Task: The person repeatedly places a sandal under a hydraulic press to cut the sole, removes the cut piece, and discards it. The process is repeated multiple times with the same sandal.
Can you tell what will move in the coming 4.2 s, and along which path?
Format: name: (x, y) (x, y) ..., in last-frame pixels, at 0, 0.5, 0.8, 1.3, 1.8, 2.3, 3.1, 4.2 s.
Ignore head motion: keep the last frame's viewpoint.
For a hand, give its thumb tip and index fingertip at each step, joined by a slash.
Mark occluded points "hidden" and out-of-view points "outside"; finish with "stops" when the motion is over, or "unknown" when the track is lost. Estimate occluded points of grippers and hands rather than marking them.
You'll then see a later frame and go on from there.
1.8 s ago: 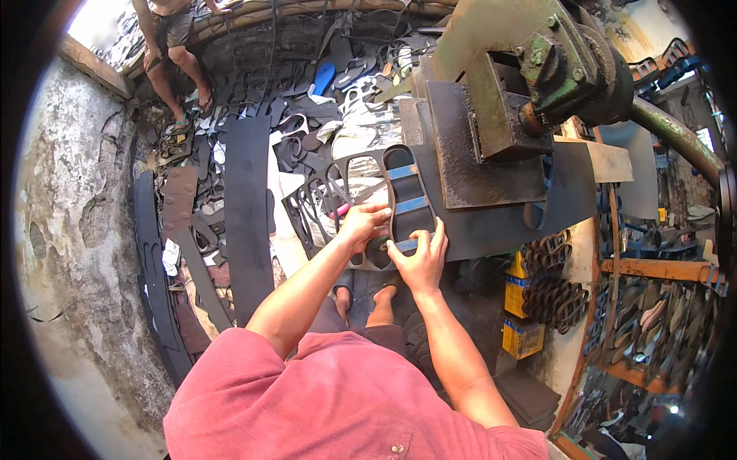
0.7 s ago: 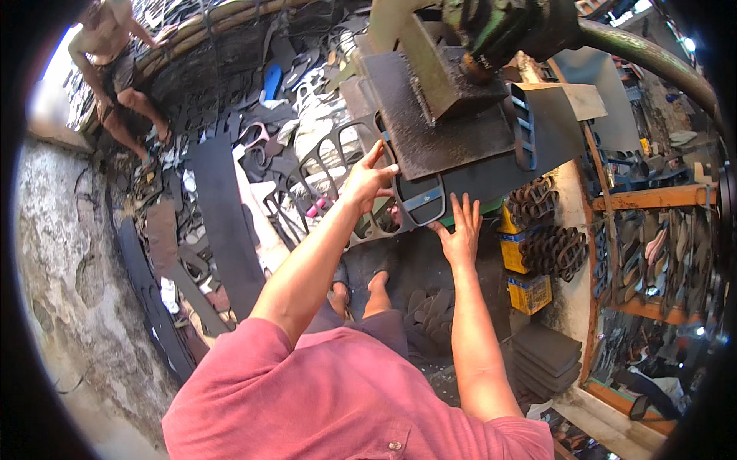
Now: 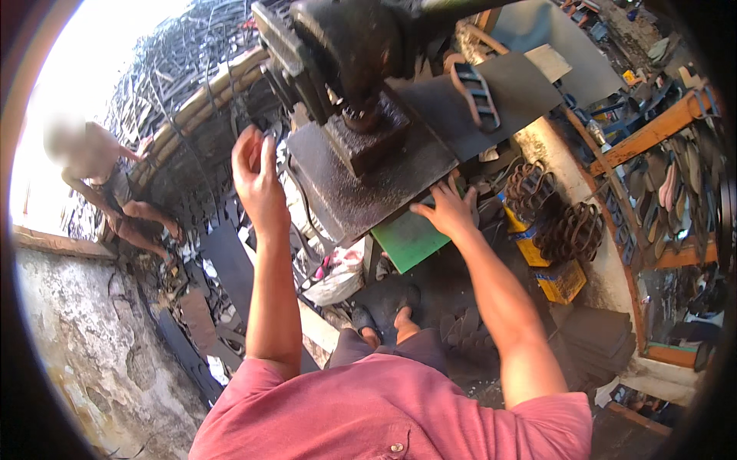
sole-shaped cutting die with blue crossbars: hidden hidden hidden hidden (296, 247) (469, 167) (459, 142) (459, 142)
sole-shaped cutting die with blue crossbars: (474, 94) (474, 94) (474, 94) (474, 94) (474, 94) (474, 94) (411, 198) (337, 238)
dark rubber sheet with sole cutouts: (443, 132) (436, 125) (429, 120) (429, 124) (372, 247) (418, 213) (382, 241) (384, 236)
long green metal press lever: (472, 6) (446, 7) (456, 139) (481, 83) outside stops
left hand: (270, 147)/(258, 134) (663, 128)/(645, 108) (503, 246)/(518, 225) (345, 255)/(340, 245) (288, 239)/(278, 233) (386, 273)/(347, 251) (332, 259)/(325, 256) (322, 236)/(316, 224)
right hand: (417, 206)/(434, 187) (657, 166)/(674, 166) (484, 235)/(512, 223) unknown

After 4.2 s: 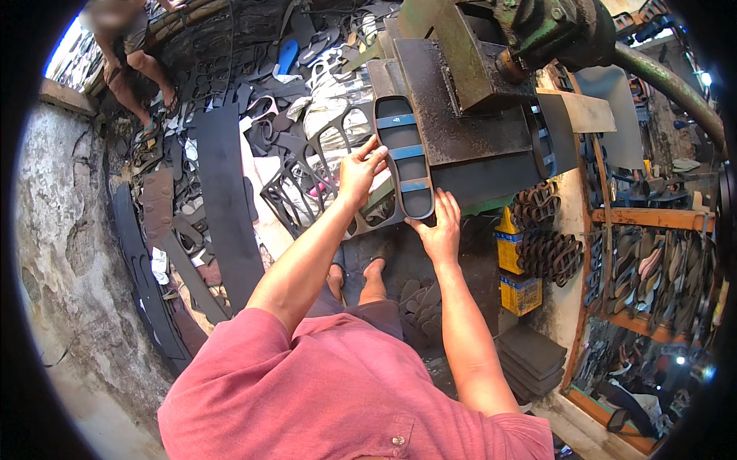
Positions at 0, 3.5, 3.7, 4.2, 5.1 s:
sole-shaped cutting die with blue crossbars: (404, 158) (453, 229) (440, 285) (445, 296) (500, 190)
left hand: (384, 148)/(376, 135) (448, 261)/(441, 210) (419, 296)/(455, 251) (410, 307)/(463, 269) (502, 186)/(463, 148)
right hand: (410, 221)/(435, 194) (449, 220)/(460, 213) (459, 272)/(454, 261) (473, 281)/(466, 273) (470, 237)/(509, 221)

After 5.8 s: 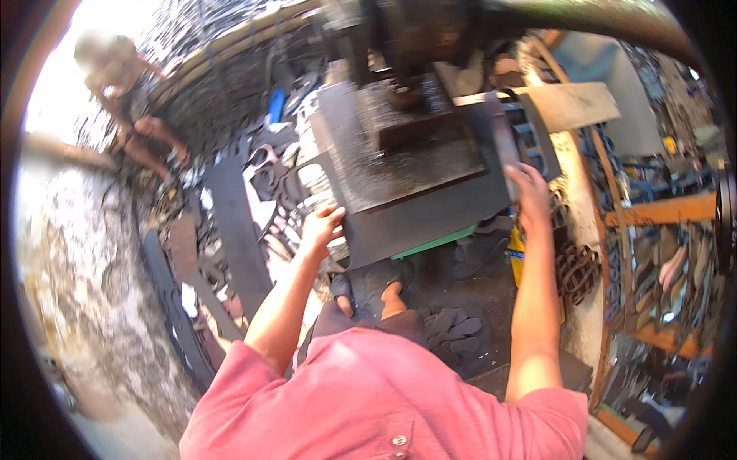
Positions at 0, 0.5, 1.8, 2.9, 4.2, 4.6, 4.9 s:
sole-shaped cutting die with blue crossbars: (502, 149) (343, 210) (396, 209) hidden (332, 201) (249, 232) (346, 259)
dark rubber sheet with sole cutouts: (420, 221) (417, 221) (445, 195) (567, 190) (567, 190) (419, 209) (423, 197)
long green metal press lever: (599, 16) (599, 16) (599, 16) (587, 23) (634, 23) (620, 22) (620, 22)
left hand: (340, 211)/(340, 207) (335, 223)/(341, 218) (337, 188)/(325, 176) unknown
right hand: (502, 172)/(508, 165) (339, 258)/(362, 230) (410, 236)/(434, 209) unknown

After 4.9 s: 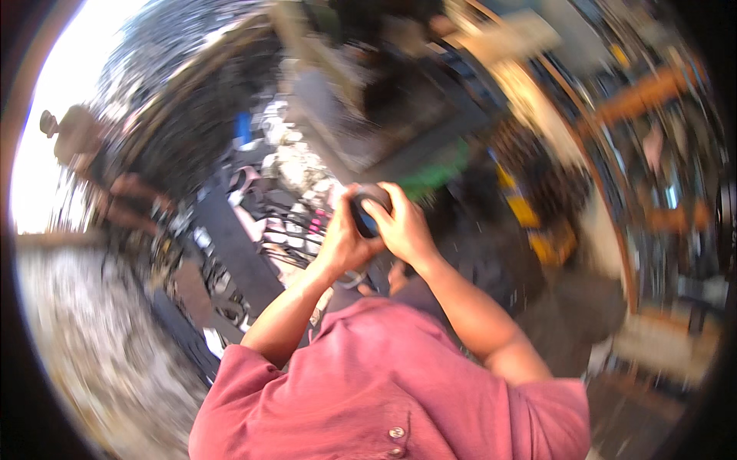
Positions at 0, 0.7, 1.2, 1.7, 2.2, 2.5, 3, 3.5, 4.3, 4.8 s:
sole-shaped cutting die with blue crossbars: (368, 212) (417, 243) (448, 159) (474, 74) (462, 102) stops
sole-shaped cutting die with blue crossbars: (470, 78) (470, 78) (470, 78) (470, 78) (479, 74) (364, 153) (336, 186) (340, 188) (404, 159) hidden
dark rubber sheet with sole cutouts: (409, 155) (409, 155) (409, 155) (404, 168) (406, 179) (380, 200) (392, 186) (385, 184) (428, 135) (493, 64)
left hand: (389, 236)/(352, 185) (409, 253)/(409, 209) (432, 183)/(390, 142) (361, 205)/(347, 203) (348, 196)/(334, 196) (322, 192)/(323, 187) (327, 181)/(321, 178) (331, 187)/(320, 174) (313, 176)/(315, 173) (392, 23)/(377, 3)
right hand: (366, 205)/(381, 187) (471, 315)/(466, 314) (431, 220)/(478, 183) (445, 112)/(467, 91) (483, 90)/(493, 100) (397, 216)/(407, 199) (361, 232)/(378, 184) (383, 235)/(390, 202) (417, 175)/(428, 146) (458, 120)/(465, 108)

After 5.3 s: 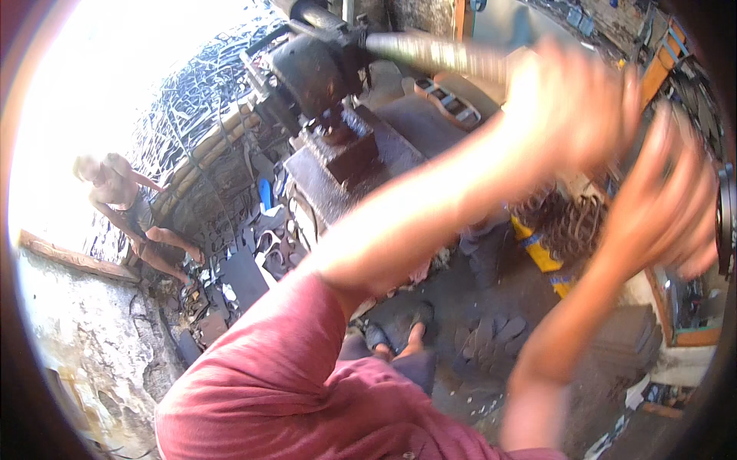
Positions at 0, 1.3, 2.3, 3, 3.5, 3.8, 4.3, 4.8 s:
sole-shaped cutting die with blue crossbars: (447, 101) (447, 101) (447, 101) (352, 232) (332, 249) (341, 239) (346, 239) (349, 239)
sole-shaped cutting die with blue crossbars: hidden (316, 247) (453, 126) (447, 150) stops
dark rubber sheet with sole cutouts: (415, 124) (415, 124) (400, 205) (341, 264) (354, 250) (365, 238) (374, 240) (376, 234)
long green metal press lever: (484, 63) outside stops
left hand: (605, 92)/(581, 87) (313, 242)/(291, 235) (381, 268)/(369, 266) (355, 278)/(348, 274) (343, 261)/(349, 261) (346, 242)/(337, 230) stops

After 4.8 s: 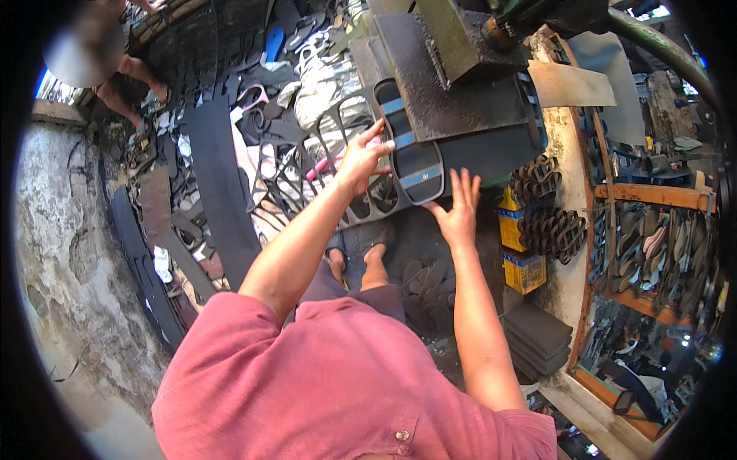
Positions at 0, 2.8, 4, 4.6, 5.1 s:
sole-shaped cutting die with blue crossbars: (408, 143) (366, 145) (548, 91) (547, 83) (547, 83)
sole-shaped cutting die with blue crossbars: (533, 113) (533, 113) (533, 113) (472, 134) (388, 131)
dark rubber sheet with sole cutouts: (455, 155) (472, 155) (477, 154) (399, 153) (434, 166)
left hand: (395, 145)/(384, 122) (373, 125)/(343, 121) (409, 155)/(400, 147) (356, 142)/(355, 138) (361, 132)/(359, 127)
right hand: (426, 202)/(454, 171) (577, 168)/(586, 131) (538, 107)/(550, 103) (465, 204)/(479, 186) (379, 183)/(411, 152)

